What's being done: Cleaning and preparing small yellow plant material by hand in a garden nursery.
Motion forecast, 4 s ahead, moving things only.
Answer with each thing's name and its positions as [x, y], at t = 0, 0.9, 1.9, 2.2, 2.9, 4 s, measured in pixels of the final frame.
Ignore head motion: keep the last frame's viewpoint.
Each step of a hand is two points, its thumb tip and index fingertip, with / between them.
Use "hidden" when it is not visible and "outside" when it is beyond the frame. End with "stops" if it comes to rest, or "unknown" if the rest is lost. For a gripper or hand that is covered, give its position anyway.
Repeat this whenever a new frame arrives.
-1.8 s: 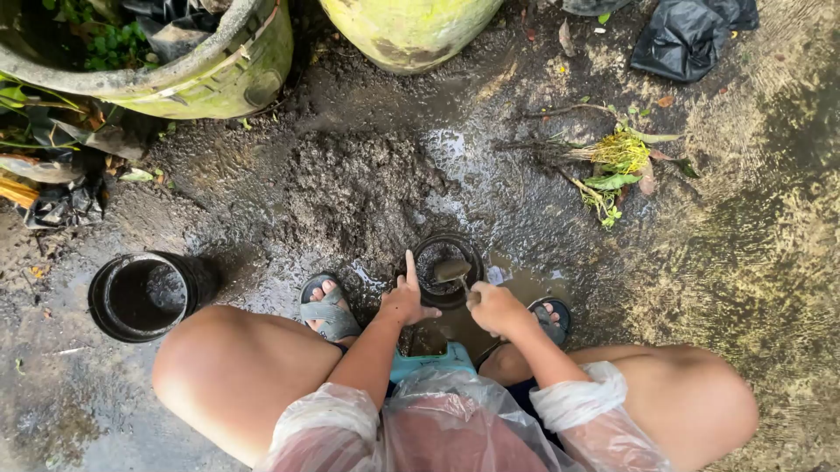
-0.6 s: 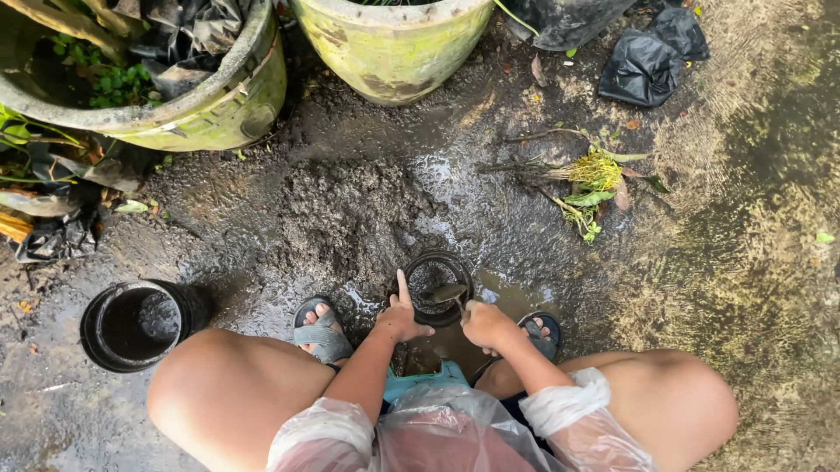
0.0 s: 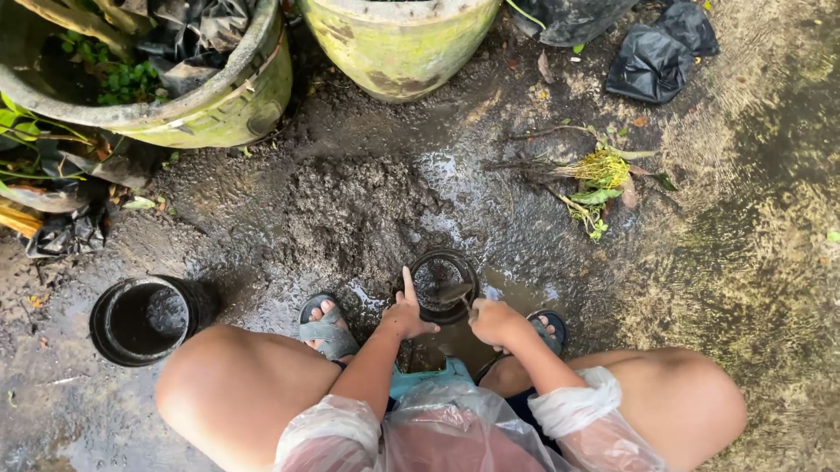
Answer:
small trowel with wooden handle: [458, 294] [458, 263] [460, 294] [463, 293] [462, 284] [462, 285]
small black pot with soil: [441, 286] [453, 269] [451, 269] [454, 271] [446, 273] [449, 282]
left hand: [439, 330]/[404, 272] [442, 307]/[414, 256] [440, 302]/[415, 259] [426, 297]/[417, 258] [418, 285]/[406, 262] [446, 324]/[418, 262]
right hand: [474, 317]/[477, 316] [470, 295]/[470, 283] [475, 314]/[470, 304] [479, 314]/[473, 306] [474, 311]/[470, 300] [474, 313]/[469, 300]

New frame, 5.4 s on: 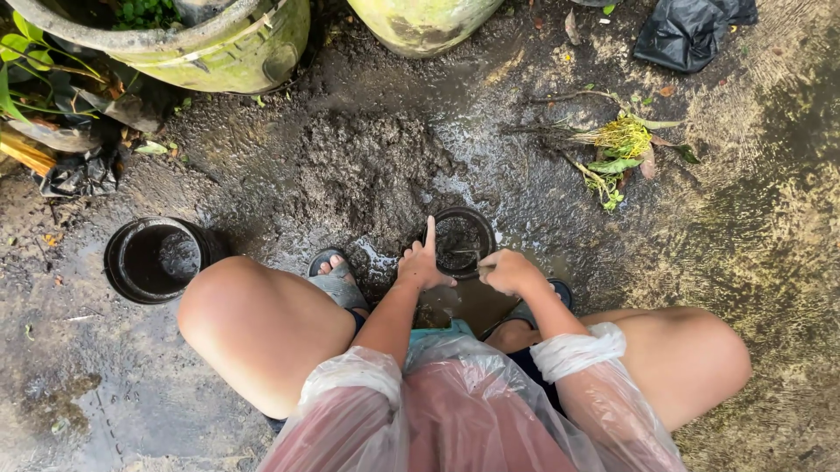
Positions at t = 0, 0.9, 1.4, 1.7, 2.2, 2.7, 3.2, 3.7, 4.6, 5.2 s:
small trowel with wooden handle: [472, 261] [497, 230] [479, 256] [485, 249] [493, 239] [501, 238] stops
bunch of yellow seedlings: [622, 138] [622, 138] [622, 138] [622, 138] [622, 138] [622, 138] [622, 138] [622, 138] [619, 135] [633, 37]
left hand: [456, 283]/[429, 219] [385, 201]/[425, 210] [390, 111]/[404, 139] [421, 138]/[385, 108] [467, 151]/[446, 104] [486, 93]/[500, 115] [584, 168]/[568, 112] [559, 202]/[568, 165] [566, 120]/[561, 120] [545, 131]/[546, 98]
right hand: [483, 277]/[481, 267] [501, 264]/[502, 251] [486, 291]/[494, 272] [485, 279]/[495, 270] [512, 237]/[532, 225] [530, 208]/[542, 201] [565, 179]/[542, 150] [659, 165]/[609, 134] [587, 125]/[583, 143] [577, 66]/[591, 72]

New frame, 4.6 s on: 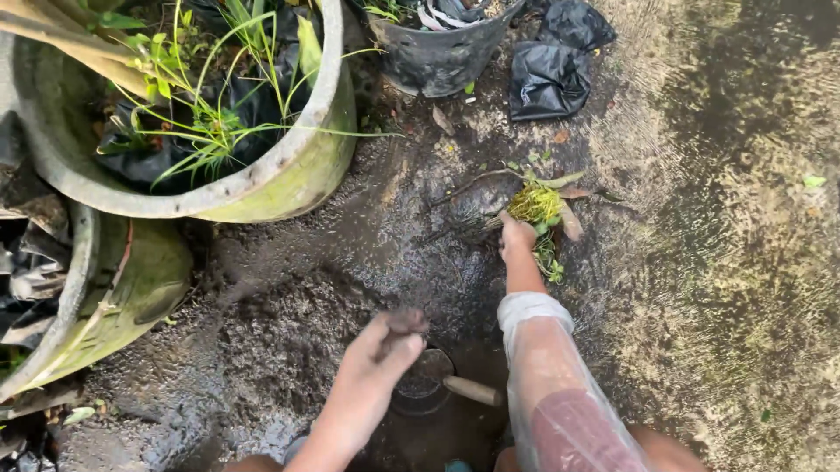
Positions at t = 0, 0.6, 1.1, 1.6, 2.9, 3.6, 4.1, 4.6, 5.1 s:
bunch of yellow seedlings: [534, 203] [443, 249] [469, 393] [498, 286] [289, 332] [432, 397] [590, 372] [537, 386] [544, 386]
broad green leaf: hidden hidden hidden [523, 293] [637, 220] [517, 265] stops
left hand: [419, 339]/[423, 319] [370, 428]/[355, 392] [471, 411]/[451, 387] [502, 338]/[487, 350] [391, 329]/[370, 339] [456, 447]/[432, 425] [476, 463]/[461, 438] [458, 442]/[445, 413] [449, 436]/[434, 404]
right hand: [498, 209]/[503, 224] [401, 287]/[424, 276] [448, 438]/[499, 456] [513, 337]/[520, 302] [603, 275]/[624, 243] [427, 448]/[457, 440] [537, 396]/[547, 417] [495, 390]/[495, 397] [497, 398]/[498, 410]

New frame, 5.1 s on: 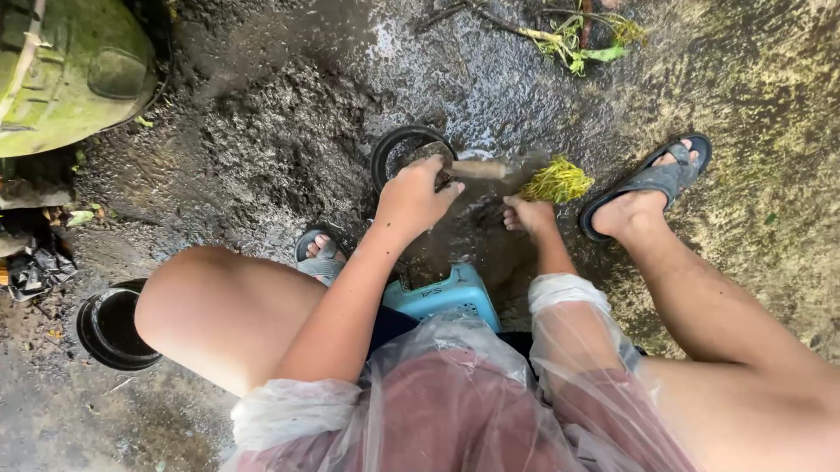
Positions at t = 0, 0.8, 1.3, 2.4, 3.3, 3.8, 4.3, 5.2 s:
bunch of yellow seedlings: [555, 182] [529, 166] [716, 32] outside outside [295, 1] outside outside
left hand: [456, 187]/[440, 164] [445, 178]/[432, 156] [439, 175]/[421, 134] [342, 44]/[342, 28] [322, 90]/[323, 90] [338, 92]/[330, 133] [323, 74]/[337, 81] [312, 67]/[322, 62]
right hand: [504, 200]/[504, 214] [488, 187]/[486, 198] [598, 71]/[597, 100] [337, 35]/[369, 59] [348, 63]/[353, 48] [363, 78]/[361, 69] [353, 56]/[352, 50] [371, 20]/outside

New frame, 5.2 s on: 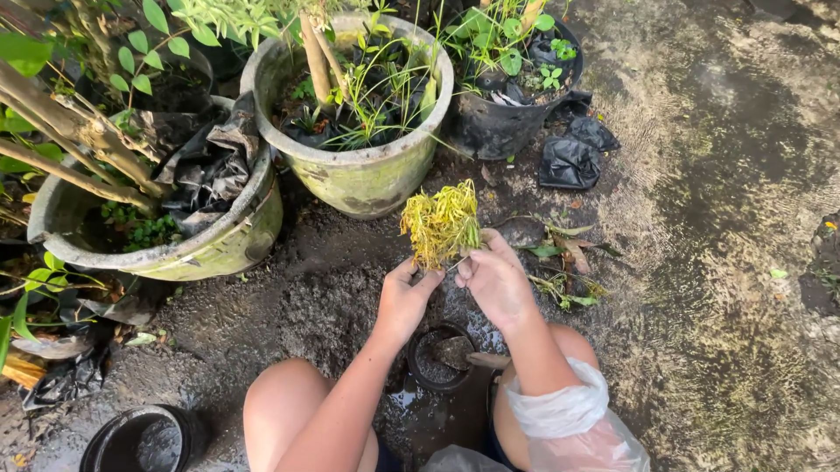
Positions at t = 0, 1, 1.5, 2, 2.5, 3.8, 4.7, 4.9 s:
bunch of yellow seedlings: [440, 227] [451, 241] [439, 234] [433, 232] [432, 237] [414, 231] stops
right hand: [472, 254]/[475, 239] [490, 256]/[490, 238] [479, 254]/[480, 241] [486, 251]/[490, 229] [491, 246]/[496, 226] [494, 248]/[495, 230] [497, 259]/[492, 226] [502, 254]/[497, 225]

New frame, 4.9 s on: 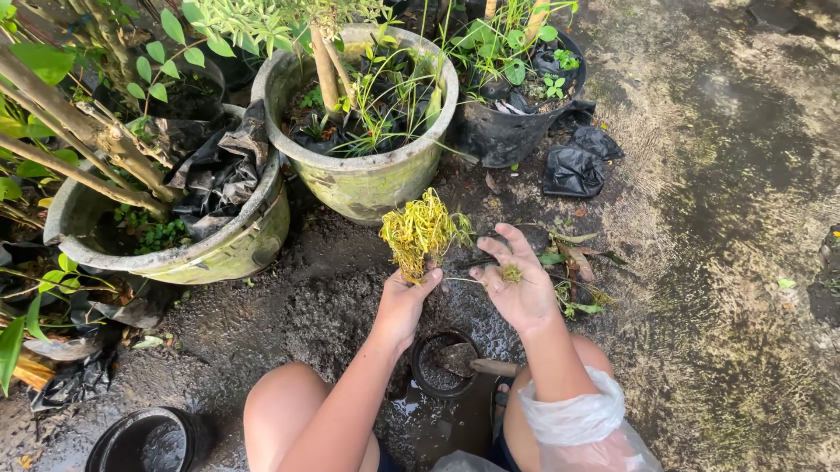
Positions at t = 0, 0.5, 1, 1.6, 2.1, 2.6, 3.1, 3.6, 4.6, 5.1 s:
bunch of yellow seedlings: [421, 233] [424, 234] [435, 242] [421, 236] [407, 232] [405, 230] [380, 228] [413, 238] [421, 240] [423, 236]
left hand: [443, 271]/[438, 263] [446, 272]/[438, 268] [458, 275]/[449, 273] [451, 271]/[439, 267] [440, 266]/[428, 262] [436, 261]/[427, 257] [422, 254]/[412, 247] [449, 267]/[438, 261] [454, 268]/[449, 263] [446, 262]/[446, 262]
right hand: [506, 255]/[501, 226] [567, 229]/[560, 220] [450, 272]/[451, 270] [455, 280]/[456, 279] [484, 276]/[481, 276] [483, 267]/[487, 255] [493, 257]/[495, 239] [456, 277]/[459, 237] [454, 269]/[471, 235] [458, 266]/[465, 235]

